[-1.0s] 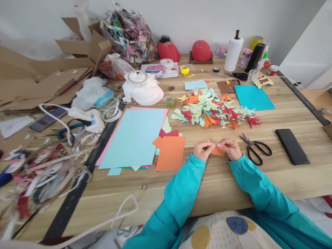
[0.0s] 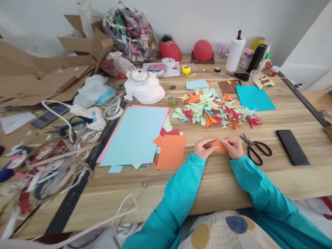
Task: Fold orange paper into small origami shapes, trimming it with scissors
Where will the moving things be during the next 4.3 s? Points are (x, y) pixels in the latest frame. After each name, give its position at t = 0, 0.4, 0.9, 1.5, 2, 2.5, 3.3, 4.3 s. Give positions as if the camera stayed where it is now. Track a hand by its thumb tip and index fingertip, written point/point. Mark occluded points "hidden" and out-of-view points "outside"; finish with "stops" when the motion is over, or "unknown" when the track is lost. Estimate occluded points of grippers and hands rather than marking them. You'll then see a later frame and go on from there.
small folded orange paper: (219, 147) (221, 151) (223, 148) (224, 147) (227, 144) (228, 142) (227, 143) (218, 143)
left hand: (220, 147)/(218, 142) (219, 147)/(217, 149) (221, 148)/(220, 149) (223, 151)/(222, 153) (222, 151)/(223, 150) (224, 154)/(222, 146) (224, 150)/(221, 150) (214, 142)/(212, 143)
right hand: (221, 141)/(221, 146) (219, 145)/(219, 145) (222, 141)/(223, 145) (225, 138)/(225, 141) (228, 136)/(228, 138) (232, 133)/(232, 137) (231, 134)/(230, 135) (221, 144)/(224, 140)

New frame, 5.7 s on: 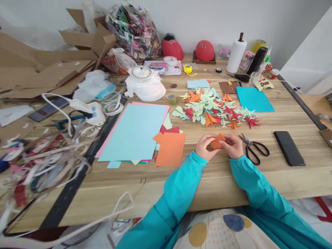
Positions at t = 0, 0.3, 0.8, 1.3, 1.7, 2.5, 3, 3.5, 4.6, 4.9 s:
small folded orange paper: (217, 142) (218, 140) (218, 143) (215, 151) (214, 151) (213, 152) (212, 152) (214, 151) (212, 153) (212, 153)
left hand: (221, 149)/(218, 140) (221, 148)/(216, 138) (212, 145)/(214, 136) (214, 144)/(215, 142) (213, 143)/(214, 143) (212, 141)/(213, 142) (211, 141)/(213, 141) (213, 142)/(214, 143) stops
right hand: (219, 142)/(221, 138) (220, 143)/(221, 138) (225, 138)/(223, 135) (220, 143)/(217, 141) (218, 145)/(215, 141) (217, 147)/(211, 143) (216, 146)/(212, 139) (218, 141)/(217, 148) (214, 147)/(217, 149) (215, 147)/(217, 148)

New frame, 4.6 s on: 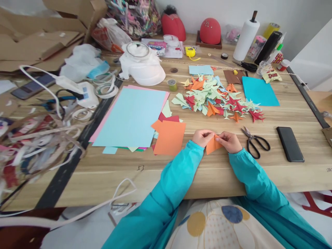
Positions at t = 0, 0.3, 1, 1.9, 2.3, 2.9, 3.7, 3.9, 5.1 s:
left hand: (215, 134)/(216, 135) (217, 134)/(216, 135) (215, 134)/(216, 135) (216, 133)/(215, 135) (215, 129)/(208, 139) (217, 134)/(215, 137) (220, 138)/(217, 136) (220, 137)/(217, 138) (215, 132)/(210, 137)
right hand: (215, 139)/(217, 141) (216, 139)/(217, 140) (216, 139)/(218, 140) (216, 139)/(218, 141) (216, 138)/(218, 141) (216, 139)/(218, 142) (217, 139)/(219, 141) (217, 139)/(219, 142) (215, 139)/(225, 144)

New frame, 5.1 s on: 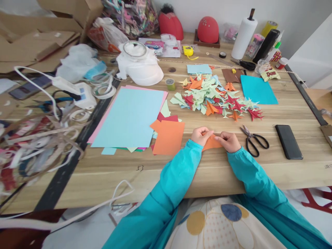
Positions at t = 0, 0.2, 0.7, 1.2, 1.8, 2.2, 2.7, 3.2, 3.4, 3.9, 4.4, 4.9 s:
small folded orange paper: (211, 142) (210, 142) (212, 146) (212, 143) (212, 142) (213, 142) (225, 139) (215, 126) stops
left hand: (214, 131)/(209, 136) (213, 130)/(208, 135) (219, 135)/(215, 138) (219, 136)/(214, 140) (218, 134)/(213, 139) (216, 132)/(212, 138) (219, 141)/(217, 141) (211, 130)/(204, 128) (212, 130)/(208, 127) (215, 132)/(213, 131) (218, 135)/(216, 134) (221, 137)/(212, 134)
right hand: (214, 137)/(224, 142) (215, 137)/(225, 142) (214, 140)/(219, 143) (212, 144)/(217, 146) (214, 142)/(218, 146) (218, 136)/(217, 141) (230, 126)/(224, 131) (219, 136)/(223, 123) (218, 136)/(222, 122) (214, 140)/(213, 137) (218, 136)/(219, 135) (219, 135)/(223, 132)

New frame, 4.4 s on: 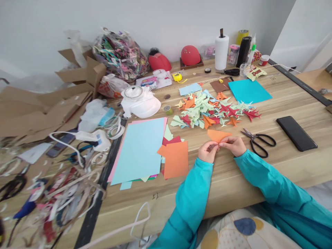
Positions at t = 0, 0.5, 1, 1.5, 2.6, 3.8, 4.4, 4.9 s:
left hand: (220, 144)/(218, 144) (222, 145)/(214, 145) (222, 146)/(221, 147) stops
right hand: (219, 145)/(220, 144) (220, 144)/(224, 140) (221, 144)/(220, 139) (220, 145)/(219, 141) (220, 147)/(221, 143) (219, 148)/(221, 143) (219, 148)/(222, 143) (220, 146)/(222, 135)

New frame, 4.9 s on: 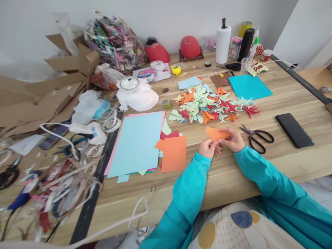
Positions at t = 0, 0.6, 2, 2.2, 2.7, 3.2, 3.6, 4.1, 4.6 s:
small folded orange paper: (216, 133) (217, 133) (218, 133) (220, 134) (221, 133) (225, 135) (226, 136) (226, 135) (217, 133)
left hand: (221, 140)/(218, 144) (220, 141)/(218, 146) (219, 140)/(218, 146) (221, 141)/(218, 147) (222, 143)/(221, 147) (224, 146)/(222, 149) (225, 147)/(223, 150) (223, 144)/(221, 147) (211, 137)/(211, 142)
right hand: (219, 141)/(220, 131) (218, 140)/(220, 144) (217, 141)/(222, 149) (217, 142)/(218, 150) (218, 139)/(223, 148) (217, 141)/(219, 149) (218, 142)/(220, 150) (219, 138)/(220, 145) (219, 139)/(222, 142)

